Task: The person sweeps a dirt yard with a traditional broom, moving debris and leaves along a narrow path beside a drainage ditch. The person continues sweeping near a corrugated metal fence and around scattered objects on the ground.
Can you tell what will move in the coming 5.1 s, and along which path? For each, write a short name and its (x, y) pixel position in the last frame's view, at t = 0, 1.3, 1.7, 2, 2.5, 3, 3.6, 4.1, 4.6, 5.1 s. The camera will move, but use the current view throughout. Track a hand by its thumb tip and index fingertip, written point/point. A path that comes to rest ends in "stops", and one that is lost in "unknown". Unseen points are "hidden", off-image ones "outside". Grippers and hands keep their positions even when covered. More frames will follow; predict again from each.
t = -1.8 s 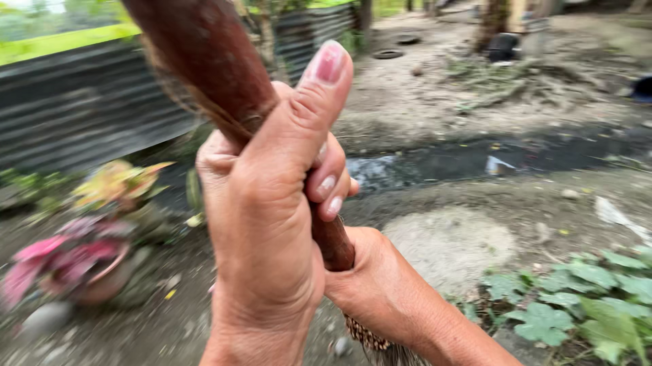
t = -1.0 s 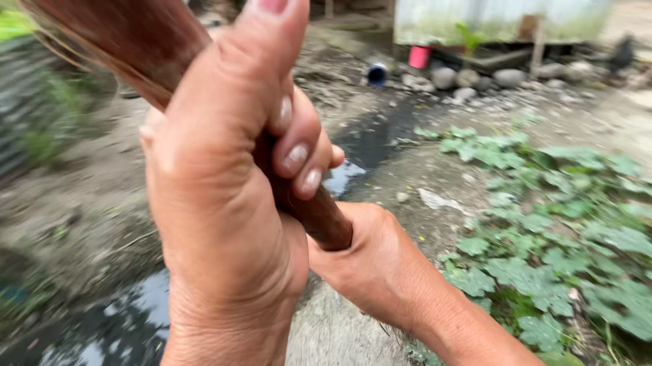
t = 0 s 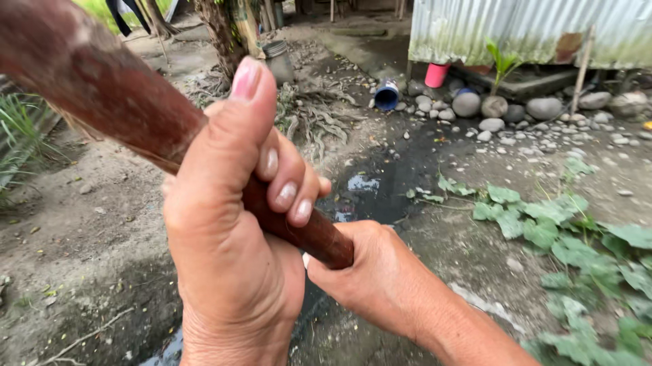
stick broom with reddish-brown wooden handle: (316, 236) (229, 33) (254, 19) (233, 25) (172, 31) (159, 61) (159, 35) (170, 41) (172, 51) (177, 58)
left hand: (240, 79)/(245, 166) outside outside outside outside/(147, 0) (167, 39)/(169, 44) outside/(145, 4) (154, 2)/(164, 15) (158, 17)/(166, 25) (154, 24)/(162, 32)
right hand: (305, 262)/(319, 271) (240, 80)/(253, 85) (259, 60)/(267, 64) (239, 61)/(244, 64) (180, 56)/(185, 58) (185, 78)/(179, 79) (170, 62)/(171, 69) (172, 67)/(170, 72) (174, 76)/(176, 81) (182, 82)/(183, 85)

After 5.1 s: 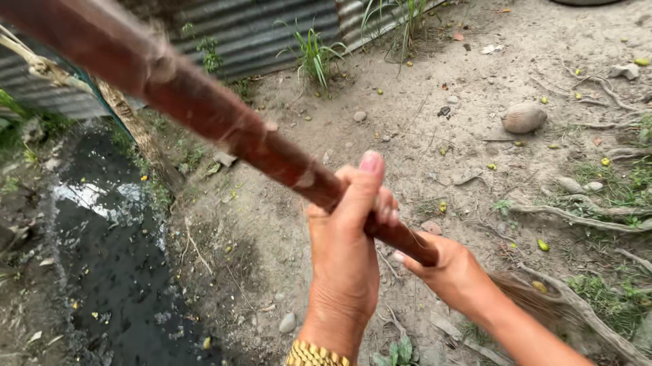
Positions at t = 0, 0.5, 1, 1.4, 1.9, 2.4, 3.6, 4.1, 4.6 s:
stick broom with reddish-brown wooden handle: (397, 236) (397, 219) (380, 184) (422, 196) (444, 209) (415, 218) (368, 192) (320, 87) (322, 49)
left hand: (365, 140)/(362, 190) (350, 133)/(363, 185) (312, 49)/(316, 145) (423, 104)/(420, 165) (428, 142)/(435, 178) (369, 136)/(374, 176) (319, 105)/(323, 145) outside/(256, 22) outside
right hand: (388, 251)/(397, 247) (409, 242)/(413, 236) (390, 216)/(391, 209) (409, 216)/(401, 205) (439, 233)/(440, 225) (414, 239)/(423, 239) (379, 219)/(380, 213) (350, 135)/(359, 133) (345, 99)/(352, 99)

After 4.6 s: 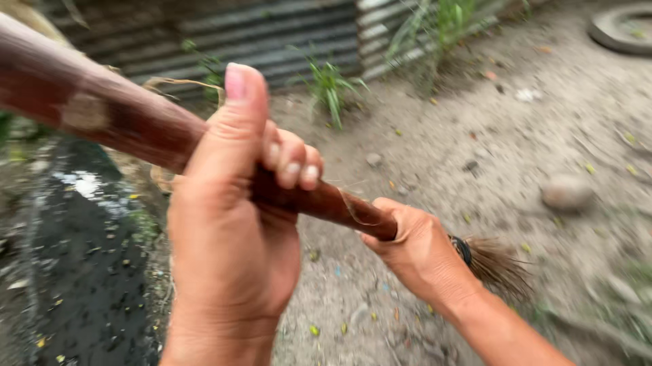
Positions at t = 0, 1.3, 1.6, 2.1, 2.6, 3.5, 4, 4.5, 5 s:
stick broom with reddish-brown wooden handle: (344, 208) outside hidden hidden hidden outside hidden outside outside
right hand: (366, 239)/(376, 234) outside unknown

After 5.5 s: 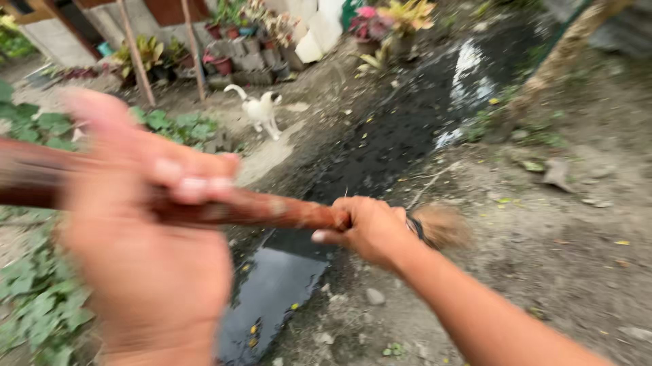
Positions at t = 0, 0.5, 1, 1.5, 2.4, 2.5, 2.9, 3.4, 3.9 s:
stick broom with reddish-brown wooden handle: (290, 212) (312, 160) (329, 121) (381, 79) (437, 72) (433, 72) (429, 45) (431, 28) (466, 50)
left hand: (92, 116)/(152, 192) (214, 63)/(232, 101) (273, 41)/(286, 71) (345, 6)/(354, 30) outside/(430, 23) outside/(418, 10) outside outside outside
right hand: (318, 240)/(351, 233) (333, 200)/(354, 202) (343, 162)/(361, 164) (389, 119)/(405, 119) (432, 116)/(441, 116) (433, 113)/(443, 116) (429, 90)/(444, 92) (434, 75)/(449, 81) (463, 92)/(475, 94)

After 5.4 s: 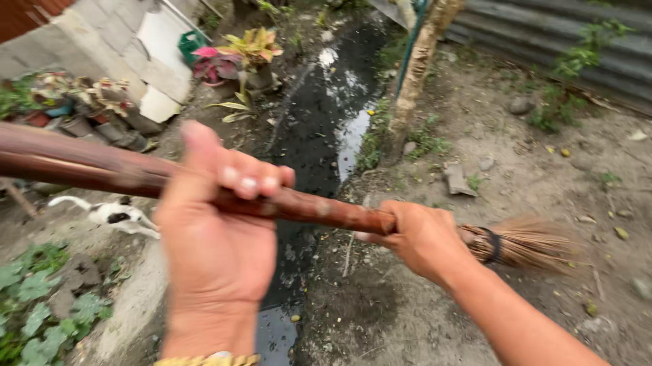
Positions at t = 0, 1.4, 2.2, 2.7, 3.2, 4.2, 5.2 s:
stick broom with reddish-brown wooden handle: (336, 213) outside outside (624, 356) (456, 144) (390, 54) (421, 17)
left hand: (182, 128)/(218, 181) outside unknown
right hand: (359, 238)/(392, 235) outside (453, 357)/(496, 354) (581, 360)/(618, 359) (430, 178)/(460, 169) (395, 95)/(405, 87) (425, 68)/(438, 65)

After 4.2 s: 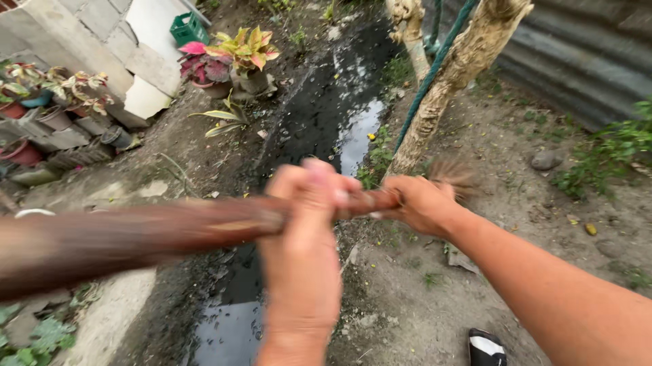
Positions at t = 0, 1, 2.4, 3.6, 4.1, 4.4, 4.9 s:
stick broom with reddish-brown wooden handle: (362, 202) (416, 142) (502, 121) (499, 80) (486, 53) (507, 130) (620, 92)
left hand: (315, 172)/(328, 201) (352, 56)/(370, 87) outside/(483, 45) outside/(551, 17) outside (526, 39)/(534, 75) outside
right hand: (375, 219)/(389, 208) (421, 183)/(439, 177) (488, 168)/(512, 172) (489, 117)/(500, 110) (462, 110)/(482, 109) (484, 165)/(498, 163) (578, 147)/(614, 151)

